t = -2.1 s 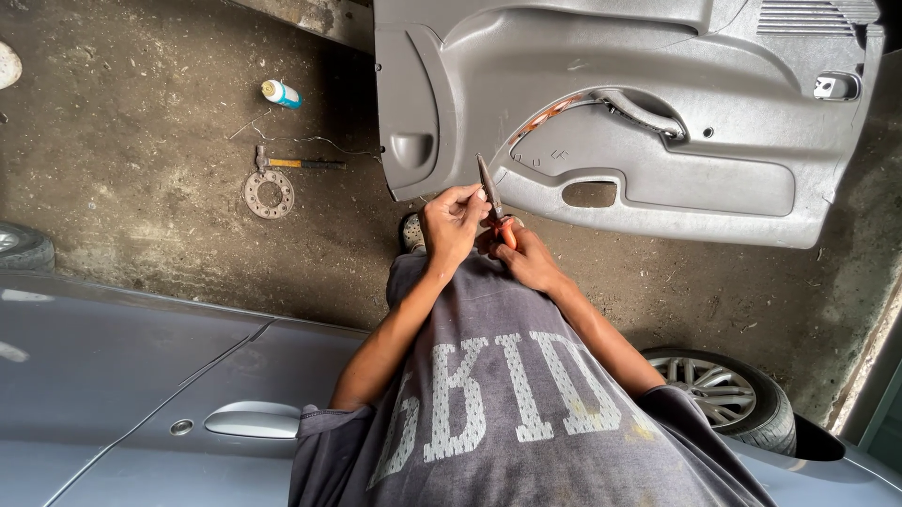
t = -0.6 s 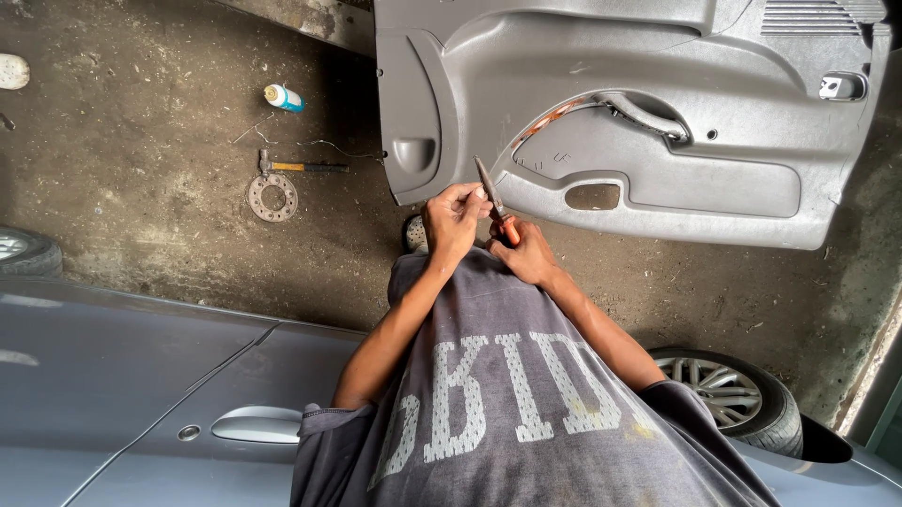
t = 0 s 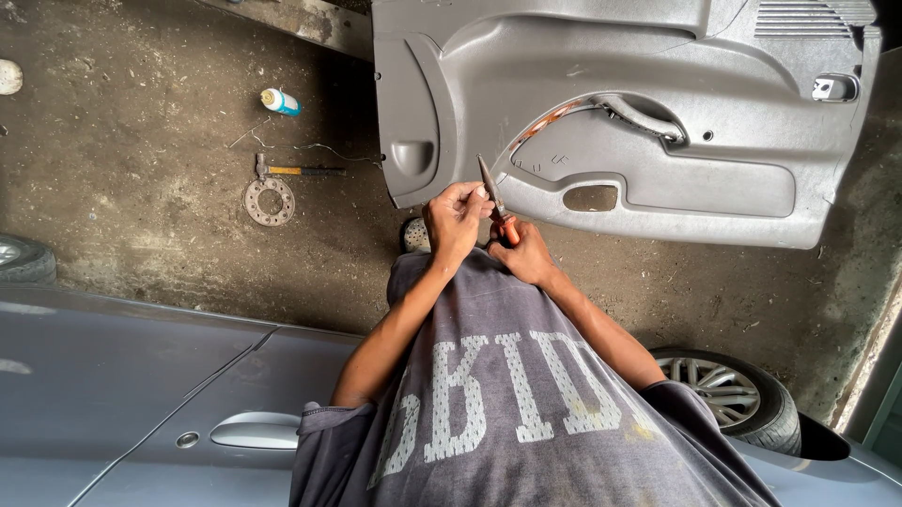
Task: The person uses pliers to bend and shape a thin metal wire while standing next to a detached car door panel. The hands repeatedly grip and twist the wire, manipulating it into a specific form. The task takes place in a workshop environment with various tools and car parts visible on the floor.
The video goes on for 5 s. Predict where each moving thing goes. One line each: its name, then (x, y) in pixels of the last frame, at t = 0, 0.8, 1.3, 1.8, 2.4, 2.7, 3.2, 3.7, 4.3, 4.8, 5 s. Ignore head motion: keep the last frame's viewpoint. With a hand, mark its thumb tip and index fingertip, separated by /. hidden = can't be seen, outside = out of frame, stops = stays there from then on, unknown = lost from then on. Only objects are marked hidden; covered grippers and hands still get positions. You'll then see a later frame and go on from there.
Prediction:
short thin metal wire piece: (485, 189) hidden hidden hidden hidden hidden hidden hidden (492, 175) (479, 169) (474, 170)
left hand: (481, 188)/(483, 186) (489, 171)/(491, 183) (503, 173)/(496, 186) (492, 189)/(491, 193) (489, 187)/(489, 197) (494, 188)/(492, 199) (505, 194)/(501, 201) (501, 192)/(498, 195) (492, 184)/(489, 187) (468, 178)/(465, 168) (471, 179)/(468, 171)
right hand: (492, 248)/(500, 241) (490, 250)/(493, 241) (488, 263)/(498, 246) (499, 256)/(504, 248) (491, 253)/(498, 234) (485, 257)/(502, 246) (497, 251)/(507, 247) (502, 251)/(507, 248) (506, 237)/(499, 219) stops

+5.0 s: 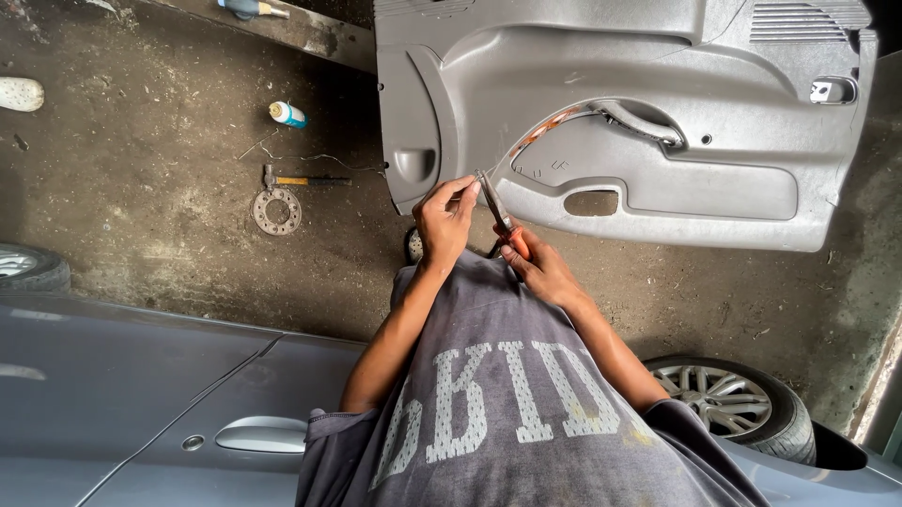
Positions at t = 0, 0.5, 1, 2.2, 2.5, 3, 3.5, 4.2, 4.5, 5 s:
orange-handled needle-nose pliers: (505, 225) (503, 224) (564, 202) (536, 240) (520, 223) (497, 217) (500, 216) (504, 244) (503, 269) (501, 284)
short thin metal wire piece: (478, 175) (490, 169) (567, 139) (489, 215) (482, 181) (473, 172) (470, 163) (474, 216) (468, 240) (463, 259)
left hand: (475, 184)/(472, 176) (473, 181)/(470, 172) (462, 177)/(461, 168) (498, 204)/(502, 202) (466, 176)/(467, 169) (460, 180)/(459, 171) (462, 183)/(462, 176) (464, 225)/(472, 201) (460, 264)/(473, 227) (460, 291)/(481, 264)
right hand: (504, 248)/(500, 224) (498, 246)/(496, 226) (552, 221)/(546, 206) (546, 260)/(542, 245) (517, 247)/(509, 231) (492, 242)/(491, 212) (491, 241)/(503, 196) (496, 274)/(495, 229) (492, 293)/(485, 266) (490, 299)/(486, 260)

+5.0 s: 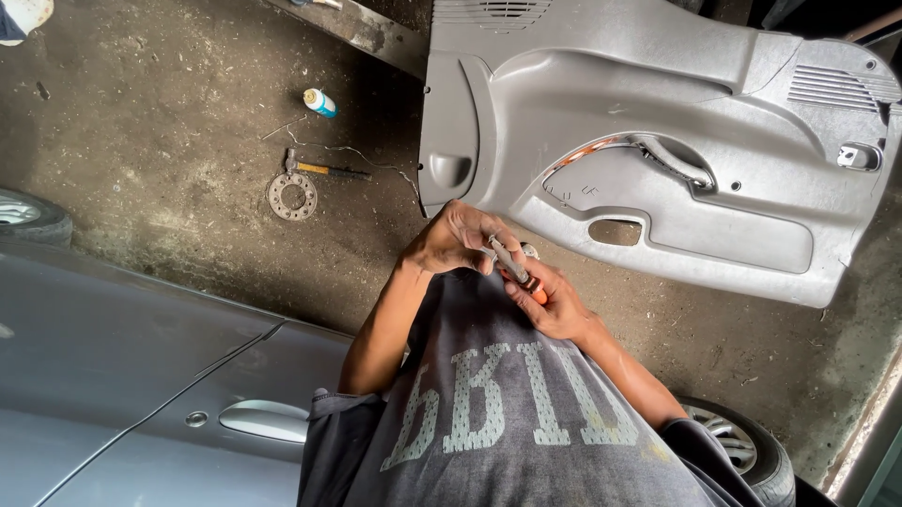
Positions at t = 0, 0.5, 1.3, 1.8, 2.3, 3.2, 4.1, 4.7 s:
orange-handled needle-nose pliers: (521, 276) (531, 266) (549, 239) (531, 238) (518, 237) (527, 231) (527, 231) (518, 242)
short thin metal wire piece: (489, 245) (508, 224) (515, 208) (477, 194) (495, 182) (495, 182) (497, 187) (489, 187)
left hand: (485, 274)/(509, 251) (516, 252)/(528, 225) (510, 223)/(514, 213) (480, 201)/(481, 175) (492, 197)/(493, 183) (496, 207)/(495, 191) (500, 207)/(501, 198) (497, 221)/(496, 180)
right hand: (507, 290)/(511, 250) (511, 281)/(508, 250) (541, 249)/(554, 214) (528, 259)/(531, 221) (515, 266)/(516, 228) (522, 255)/(531, 209) (524, 257)/(529, 210) (516, 273)/(513, 233)

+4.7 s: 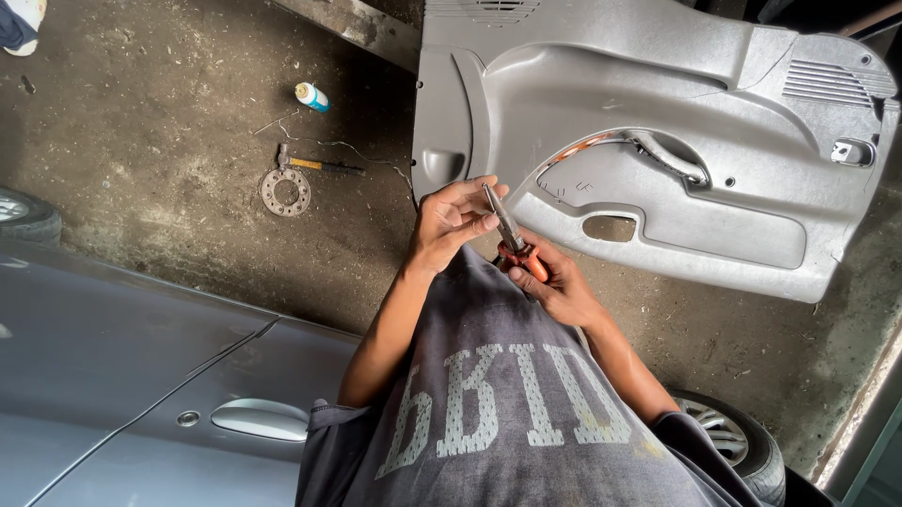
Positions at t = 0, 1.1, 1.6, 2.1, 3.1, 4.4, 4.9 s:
orange-handled needle-nose pliers: (514, 242) (541, 221) (530, 228) (533, 248) (551, 267) (542, 243) (537, 238)
short thin metal wire piece: (485, 187) (536, 148) (530, 150) (567, 187) (608, 229) (592, 182) (580, 185)
left hand: (494, 221)/(493, 181) (544, 246)/(543, 208) (544, 246)/(551, 214) (515, 262)/(544, 269) (554, 293)/(548, 305) (555, 257)/(545, 264) (547, 249)/(531, 248)
right hand: (513, 273)/(510, 233) (533, 245)/(549, 195) (522, 262)/(551, 203) (571, 229)/(564, 198) (582, 267)/(575, 245) (599, 227)/(576, 196) (552, 239)/(559, 194)

